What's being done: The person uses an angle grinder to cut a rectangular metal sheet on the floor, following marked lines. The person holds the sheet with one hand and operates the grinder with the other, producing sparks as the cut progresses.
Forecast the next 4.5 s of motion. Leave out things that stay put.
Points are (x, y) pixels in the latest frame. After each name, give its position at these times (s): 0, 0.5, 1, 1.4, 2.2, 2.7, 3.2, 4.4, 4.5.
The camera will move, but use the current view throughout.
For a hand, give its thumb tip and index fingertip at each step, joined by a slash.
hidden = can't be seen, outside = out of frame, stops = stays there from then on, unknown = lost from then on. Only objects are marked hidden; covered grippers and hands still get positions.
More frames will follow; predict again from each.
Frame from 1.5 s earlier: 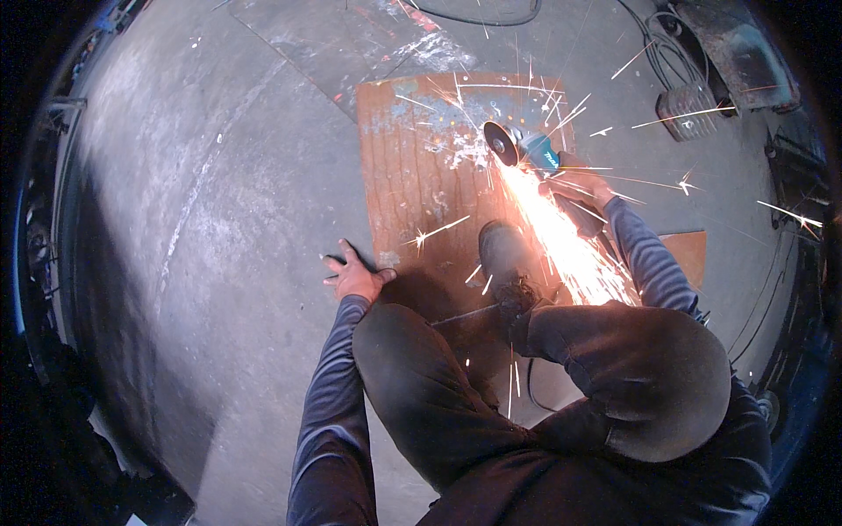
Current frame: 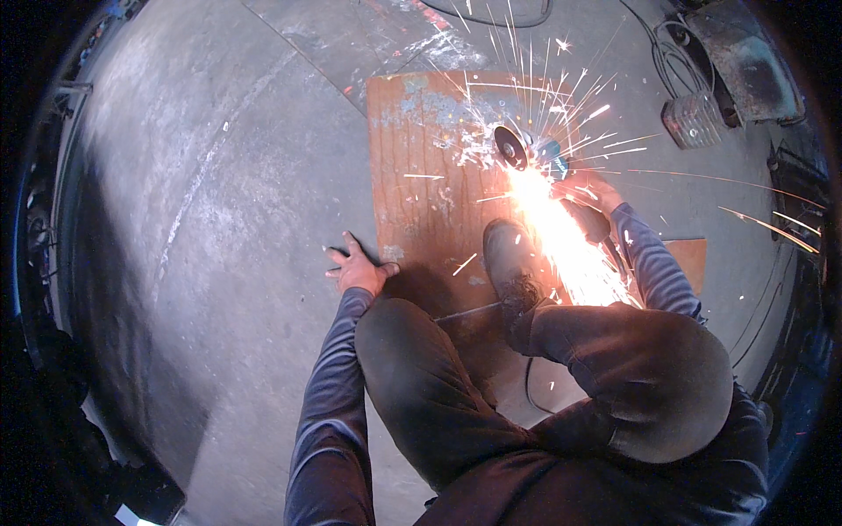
right hand: (560, 191)/(559, 186) (553, 199)/(566, 176) (554, 202)/(565, 180) (549, 190)/(560, 168) (550, 191)/(562, 171) (549, 191)/(562, 166) stops

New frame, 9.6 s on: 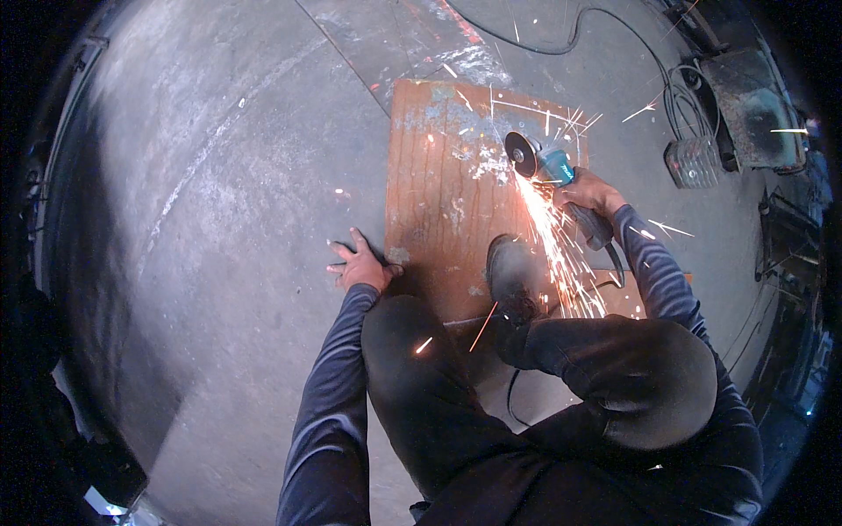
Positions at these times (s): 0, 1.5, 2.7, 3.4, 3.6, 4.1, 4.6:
right hand: (559, 199)/(565, 194) (554, 200)/(564, 184) (553, 198)/(562, 187) (550, 195)/(559, 187) (550, 191)/(554, 180) (556, 197)/(561, 192) (551, 197)/(561, 182)

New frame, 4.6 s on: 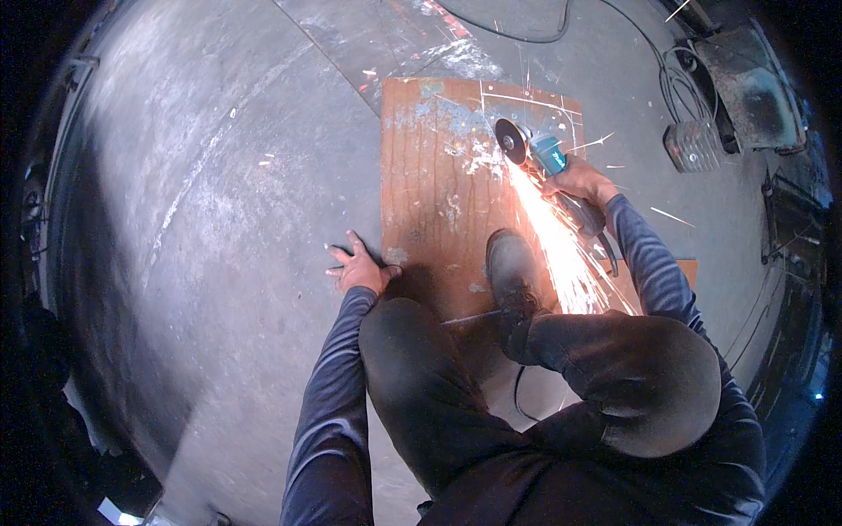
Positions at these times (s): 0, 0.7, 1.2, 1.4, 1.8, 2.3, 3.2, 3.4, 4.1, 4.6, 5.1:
teal angle grinder: (550, 158) (553, 152) (554, 155) (553, 154) (552, 152) (548, 144) (550, 148) (548, 144) (551, 140) (552, 146) (551, 157)

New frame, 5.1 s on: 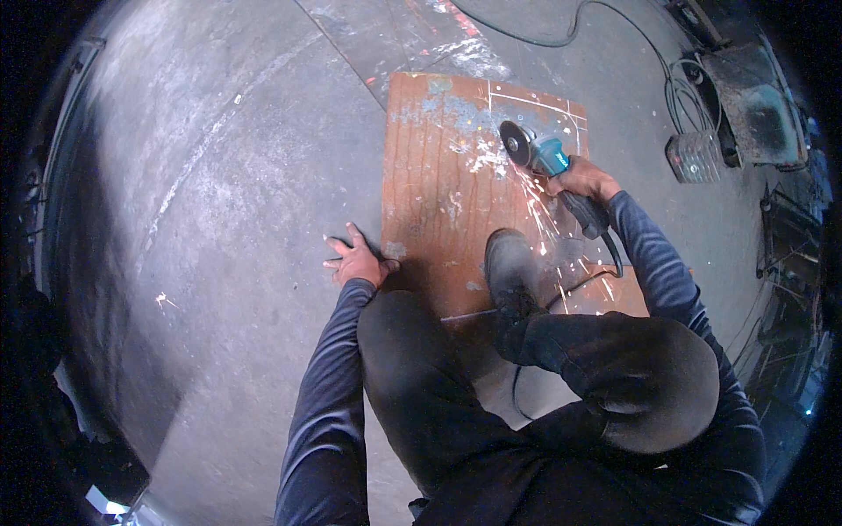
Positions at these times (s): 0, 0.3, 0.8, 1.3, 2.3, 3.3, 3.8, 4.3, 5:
teal angle grinder: (553, 159) (551, 149) (548, 143) (548, 144) (548, 148) (550, 139) (550, 141) (551, 151) (545, 132)
right hand: (553, 190)/(559, 179) (550, 180)/(558, 167) (546, 173)/(555, 163) (545, 173)/(555, 159) (548, 180)/(556, 168) (544, 170)/(555, 163) (549, 174)/(555, 165) (549, 181)/(556, 169) (541, 164)/(549, 162)

